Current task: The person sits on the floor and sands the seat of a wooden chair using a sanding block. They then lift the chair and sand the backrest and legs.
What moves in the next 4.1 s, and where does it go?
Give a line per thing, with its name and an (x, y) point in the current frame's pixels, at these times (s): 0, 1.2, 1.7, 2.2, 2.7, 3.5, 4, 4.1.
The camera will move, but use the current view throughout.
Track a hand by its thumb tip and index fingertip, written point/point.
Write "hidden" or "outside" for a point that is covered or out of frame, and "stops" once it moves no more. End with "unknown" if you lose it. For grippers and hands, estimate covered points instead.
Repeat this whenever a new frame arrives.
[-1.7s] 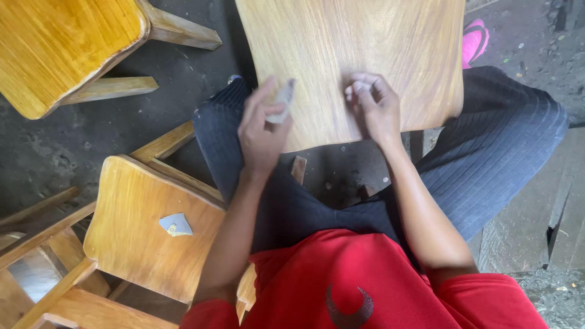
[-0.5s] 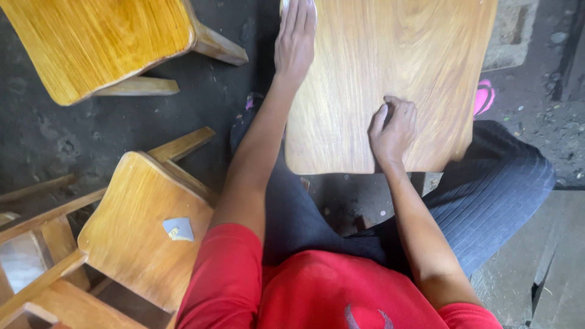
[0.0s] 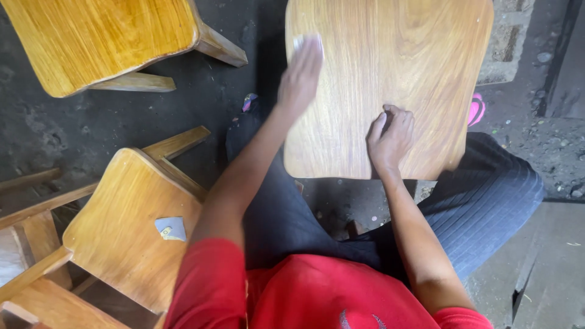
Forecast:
folded whitish worn sandpaper: (308, 49) (295, 12) hidden hidden hidden (288, 3) hidden hidden
left hand: (303, 68)/(322, 44) (288, 33)/(299, 3) (291, 25)/outside (290, 20)/outside (279, 16)/(288, 16) (286, 11)/outside (284, 9)/(290, 13) (292, 20)/(294, 1)

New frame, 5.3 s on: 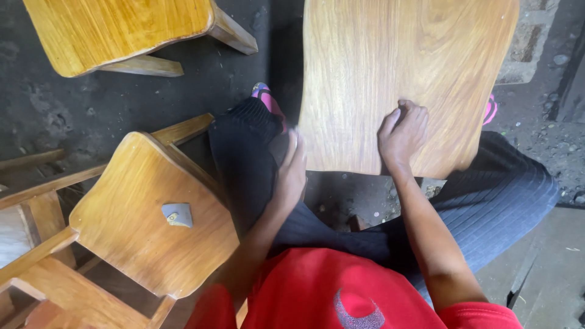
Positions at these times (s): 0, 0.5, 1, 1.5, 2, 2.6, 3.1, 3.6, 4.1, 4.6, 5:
folded whitish worn sandpaper: (294, 137) (299, 126) (310, 2) outside outside outside outside (436, 27) outside (468, 17) (458, 34)
left hand: (303, 158)/(299, 135) (312, 144)/(308, 122) (319, 21)/outside outside outside outside outside (417, 49)/(450, 24) (464, 22)/outside (480, 4)/outside (438, 52)/(471, 28)
right hand: (398, 111)/(401, 104) (398, 109)/(402, 103) (401, 112)/(403, 105) (400, 112)/(402, 104) (402, 111)/(404, 103) (402, 112)/(404, 104) (401, 111)/(404, 103) (512, 123)/(506, 122) (497, 98)/(488, 95) (490, 105)/(481, 100) (488, 103)/(479, 100)

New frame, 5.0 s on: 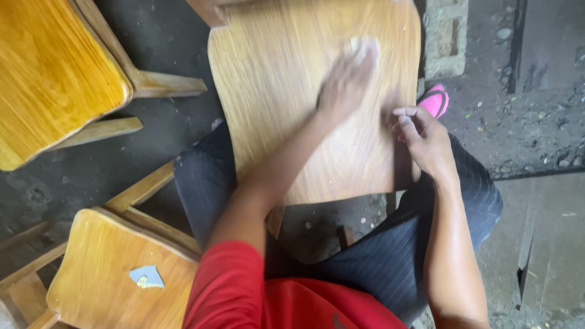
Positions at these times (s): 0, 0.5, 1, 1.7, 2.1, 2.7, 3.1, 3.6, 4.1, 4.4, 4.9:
folded whitish worn sandpaper: (365, 51) (344, 124) (317, 86) (280, 95) (260, 60) (285, 143) (342, 126) (347, 110) (384, 35) (394, 125) (412, 76)
left hand: (354, 70)/(373, 45) (331, 144)/(356, 128) (321, 108)/(328, 91) (284, 111)/(290, 90) (263, 84)/(269, 56) (267, 158)/(265, 145) (222, 116)/(214, 104) (233, 94)/(218, 88) (229, 98)/(213, 89) stops
right hand: (402, 118)/(395, 114) (398, 119)/(393, 119) (400, 120)/(395, 117) (391, 126)/(384, 126) (388, 125)/(385, 126) (289, 161)/(290, 142) (342, 129)/(346, 119) (342, 128)/(348, 102) (376, 44)/(381, 19) (382, 141)/(386, 120) (408, 93)/(413, 70)

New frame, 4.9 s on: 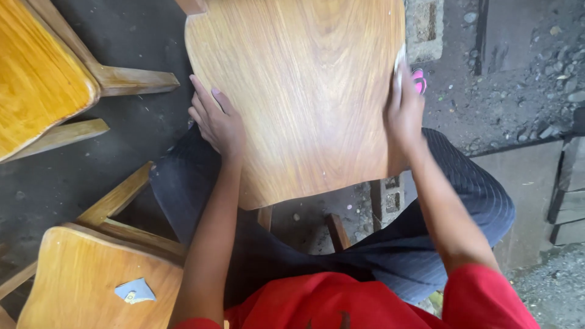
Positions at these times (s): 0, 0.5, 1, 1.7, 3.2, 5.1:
folded whitish worn sandpaper: (401, 62) (409, 39) (413, 92) (405, 128) (376, 127) (255, 193)
left hand: (214, 91)/(191, 79) (216, 91)/(192, 79) (216, 91)/(191, 78) (215, 92)/(192, 79) (216, 90)/(194, 77) (219, 189)/(230, 182)
right hand: (398, 80)/(401, 56) (405, 42)/(400, 34) (409, 91)/(404, 81) (396, 138)/(409, 119) (369, 142)/(370, 121) (262, 203)/(246, 188)

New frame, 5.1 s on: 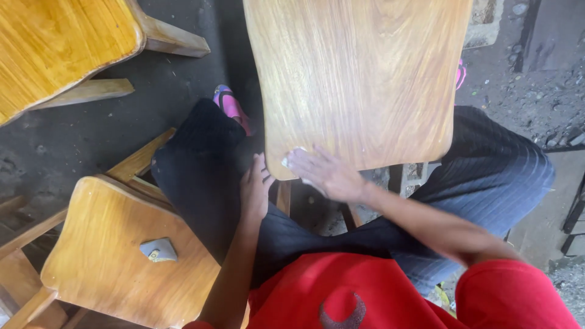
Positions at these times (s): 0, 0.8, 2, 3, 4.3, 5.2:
folded whitish worn sandpaper: (295, 160) (309, 173) (288, 181) (306, 166) (326, 157) (344, 163)
left hand: (256, 153)/(264, 149) (248, 156)/(263, 153) (251, 152)/(265, 152) (252, 153)/(264, 150) (270, 158)/(264, 149) (268, 159)/(267, 147)
right hand: (301, 171)/(286, 154) (312, 180)/(292, 175) (310, 179)/(293, 178) (321, 180)/(300, 175) (335, 176)/(334, 156) (345, 172)/(357, 162)

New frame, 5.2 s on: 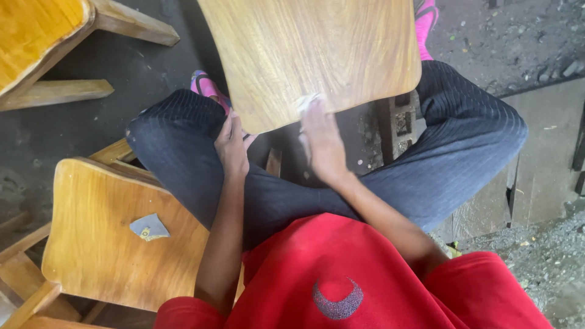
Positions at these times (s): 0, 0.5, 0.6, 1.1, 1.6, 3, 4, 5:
folded whitish worn sandpaper: (310, 106) (272, 84) (268, 115) (238, 112) (246, 58) (278, 91) (285, 17) (279, 78)
left hand: (234, 115)/(235, 107) (230, 112)/(232, 105) (225, 109)/(234, 104) (206, 110)/(226, 100) (227, 99)/(228, 94) (263, 100)/(257, 91) (231, 90)/(230, 85) (226, 83)/(231, 86)
right hand: (312, 115)/(323, 103) (268, 118)/(265, 88) (267, 148)/(262, 121) (243, 140)/(230, 115) (244, 99)/(235, 68) (281, 93)/(282, 83) (288, 49)/(272, 24) (283, 96)/(266, 70)

